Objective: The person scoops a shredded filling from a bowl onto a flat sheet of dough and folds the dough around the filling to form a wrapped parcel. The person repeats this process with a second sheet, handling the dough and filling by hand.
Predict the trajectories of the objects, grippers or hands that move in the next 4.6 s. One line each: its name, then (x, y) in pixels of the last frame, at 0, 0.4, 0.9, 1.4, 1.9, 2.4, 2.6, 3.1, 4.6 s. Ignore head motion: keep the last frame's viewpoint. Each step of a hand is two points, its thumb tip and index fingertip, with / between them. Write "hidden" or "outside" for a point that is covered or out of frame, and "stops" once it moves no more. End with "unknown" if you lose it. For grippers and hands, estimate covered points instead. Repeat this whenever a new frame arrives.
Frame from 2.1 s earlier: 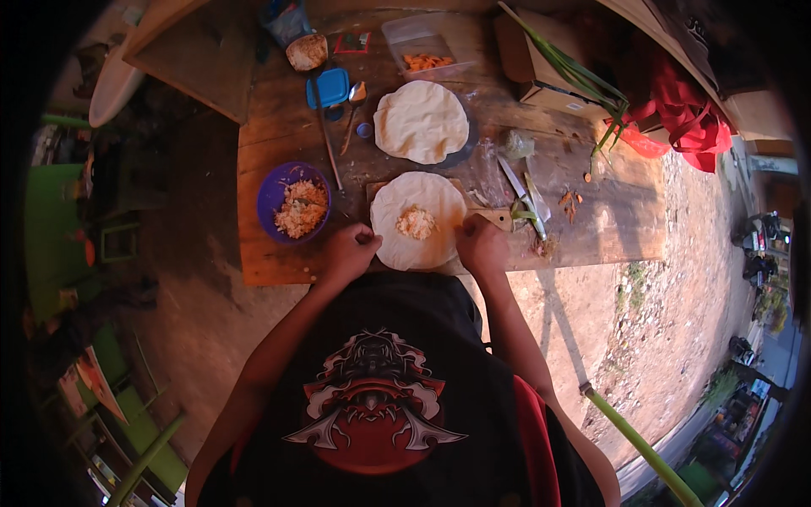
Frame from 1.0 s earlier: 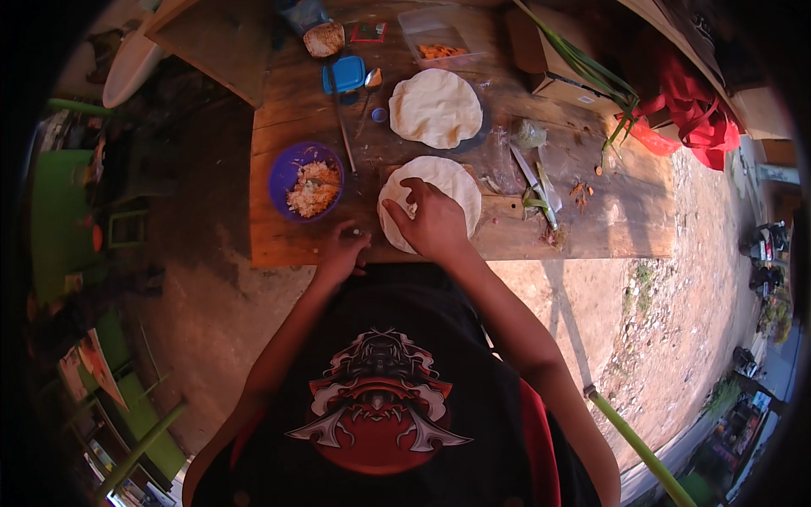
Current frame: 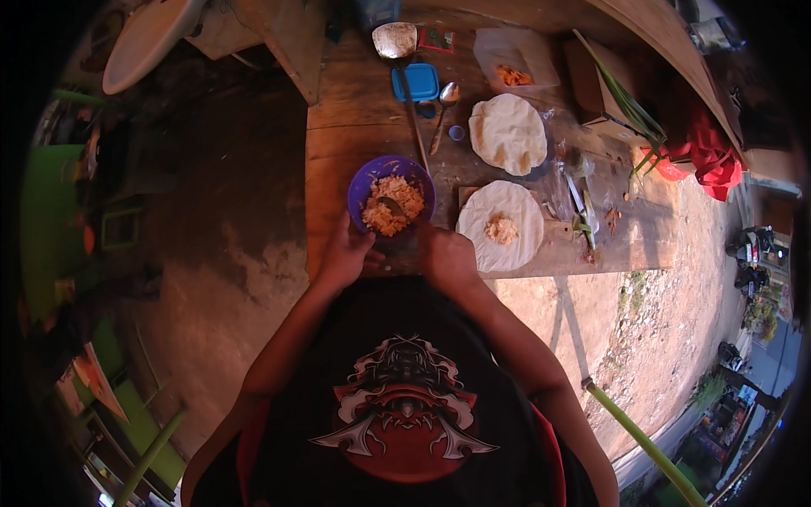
metal spoon: (403, 215) (391, 224) (391, 230) (393, 235) (395, 234) (392, 237) (396, 227) (401, 220) (495, 229)
left hand: (372, 234)/(352, 205) (374, 237)/(359, 205) (372, 226)/(364, 207) (370, 227)/(361, 207) (379, 245)/(366, 210) (382, 234)/(370, 211) (383, 230)/(369, 202) (368, 214)/(360, 197) (483, 242)/(490, 210)
right hand: (424, 240)/(419, 221) (413, 256)/(404, 226) (406, 256)/(401, 236) (408, 251)/(404, 237) (412, 257)/(403, 239) (409, 254)/(401, 237) (414, 249)/(406, 230) (420, 238)/(411, 222) (507, 268)/(514, 238)

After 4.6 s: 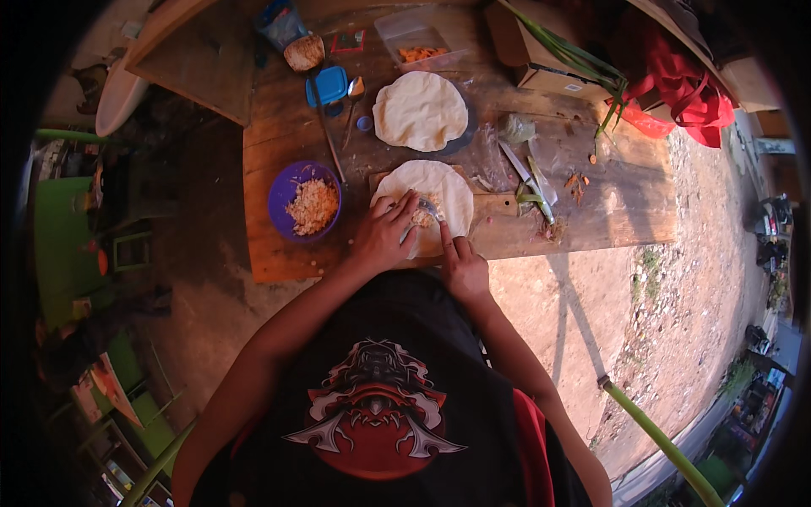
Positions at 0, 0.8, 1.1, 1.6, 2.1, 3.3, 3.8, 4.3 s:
metal spoon: (437, 215) (441, 225) (442, 223) (446, 225) (438, 219) (313, 215) stops
left hand: (413, 229)/(415, 194) (412, 238)/(411, 208) (410, 232)/(406, 204) (408, 235)/(405, 208) (391, 241)/(389, 215) (384, 225)/(374, 229) (392, 225)/(381, 217) (424, 225)/(421, 209)
right hand: (449, 256)/(445, 220) (459, 248)/(454, 233) (461, 241)/(456, 226) (464, 246)/(452, 233) (456, 245)/(447, 228) (463, 241)/(469, 245) (422, 250)/(431, 239) (432, 209)/(431, 222)

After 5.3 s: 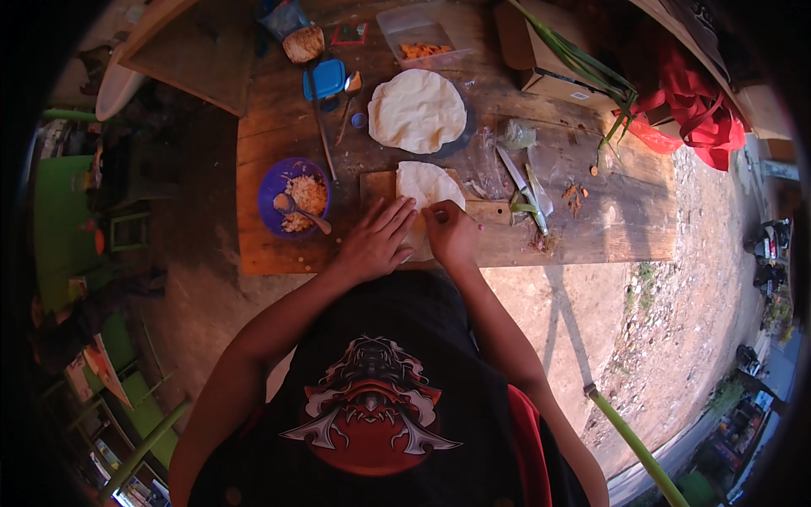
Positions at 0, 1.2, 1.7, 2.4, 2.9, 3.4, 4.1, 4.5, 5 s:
left hand: (410, 250)/(414, 210) (406, 238)/(421, 216) (401, 227)/(411, 213) (411, 211)/(399, 187) (411, 211)/(401, 186) (411, 205)/(404, 185) (409, 209)/(394, 193) (407, 209)/(396, 192) (407, 204)/(394, 186)
right hand: (426, 211)/(434, 208) (440, 220)/(449, 215) (419, 221)/(425, 208) (407, 221)/(412, 211) (430, 228)/(444, 214) (420, 217)/(425, 213) (430, 211)/(431, 212) (417, 211)/(421, 211) (412, 222)/(411, 214)

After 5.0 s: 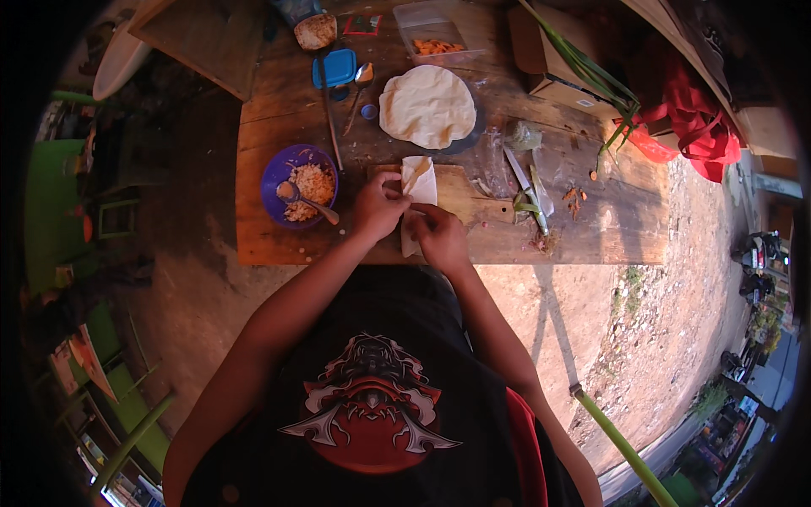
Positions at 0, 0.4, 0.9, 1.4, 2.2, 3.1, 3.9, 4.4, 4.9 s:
left hand: (411, 198)/(398, 180) (405, 198)/(397, 181) (405, 200)/(401, 187) (396, 228)/(410, 220) (410, 247)/(418, 215) (413, 202)/(398, 183) (419, 182)/(396, 166) (418, 183)/(411, 171) (417, 204)/(413, 147)
right hand: (416, 216)/(414, 208) (433, 216)/(438, 209) (425, 221)/(440, 217) (429, 237)/(435, 238) (436, 229)/(435, 219) (436, 204)/(441, 200) (418, 210)/(426, 191) (419, 213)/(421, 186) (420, 209)/(431, 187)

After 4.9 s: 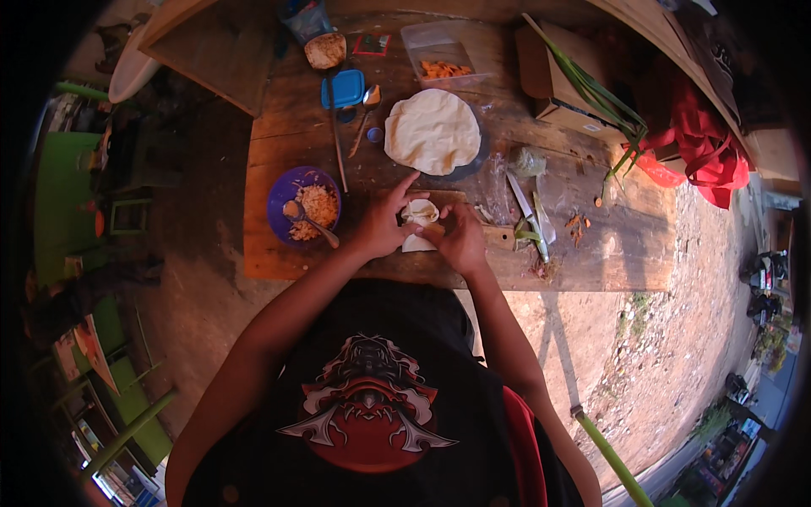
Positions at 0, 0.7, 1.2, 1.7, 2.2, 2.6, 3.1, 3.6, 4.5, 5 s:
round dough sheet with filling: (419, 226) (425, 236) (421, 234) (416, 231) (425, 206) (430, 218) (426, 242) (422, 237) (411, 238) (427, 233)
left hand: (420, 228)/(418, 172) (410, 233)/(438, 217) (409, 254)/(428, 246) (400, 254)/(412, 243) (418, 232)/(398, 188) (425, 225)/(420, 209) (422, 235)/(420, 228) (410, 224)/(418, 221) (401, 230)/(413, 221) (416, 230)/(407, 215)
right hand: (424, 233)/(434, 212) (446, 237)/(437, 229) (439, 251)/(431, 229) (429, 251)/(419, 226) (434, 209)/(431, 200) (449, 209)/(435, 213) (428, 246)/(428, 236) (436, 236)/(433, 236) (418, 267)/(425, 241) (446, 240)/(445, 239)

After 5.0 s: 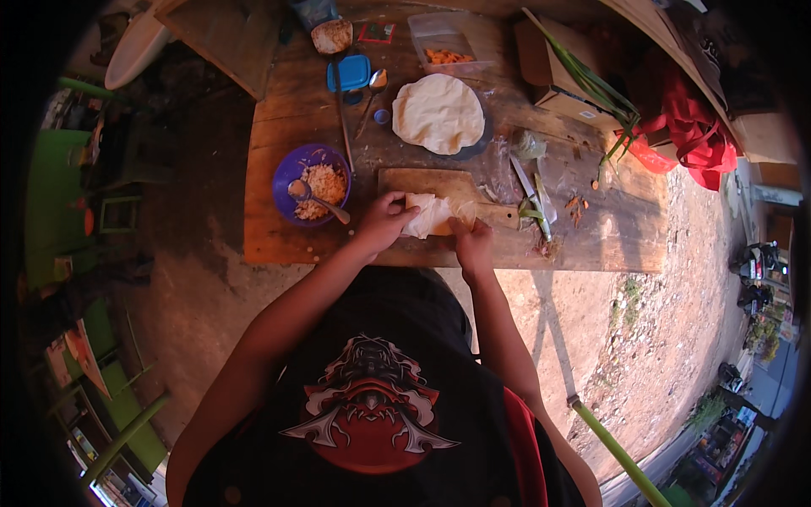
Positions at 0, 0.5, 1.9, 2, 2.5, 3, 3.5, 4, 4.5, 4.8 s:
round dough sheet with filling: (431, 214) (435, 217) (420, 231) (419, 231) (425, 222) stops
left hand: (422, 211)/(410, 198) (416, 225)/(408, 191) (389, 259)/(392, 255) (390, 258)/(392, 254) (397, 249)/(400, 242) (405, 224)/(409, 203) (398, 204)/(398, 197) (397, 211)/(400, 205) (400, 213)/(400, 207) (393, 218)/(397, 211)
right hand: (449, 222)/(447, 221) (453, 225)/(455, 227) (452, 233)/(455, 214) (454, 226)/(456, 205) (464, 201)/(464, 187) (461, 207)/(452, 186) (458, 199)/(455, 180) (451, 213)/(448, 195) (457, 208)/(452, 195) (458, 226)/(454, 216)

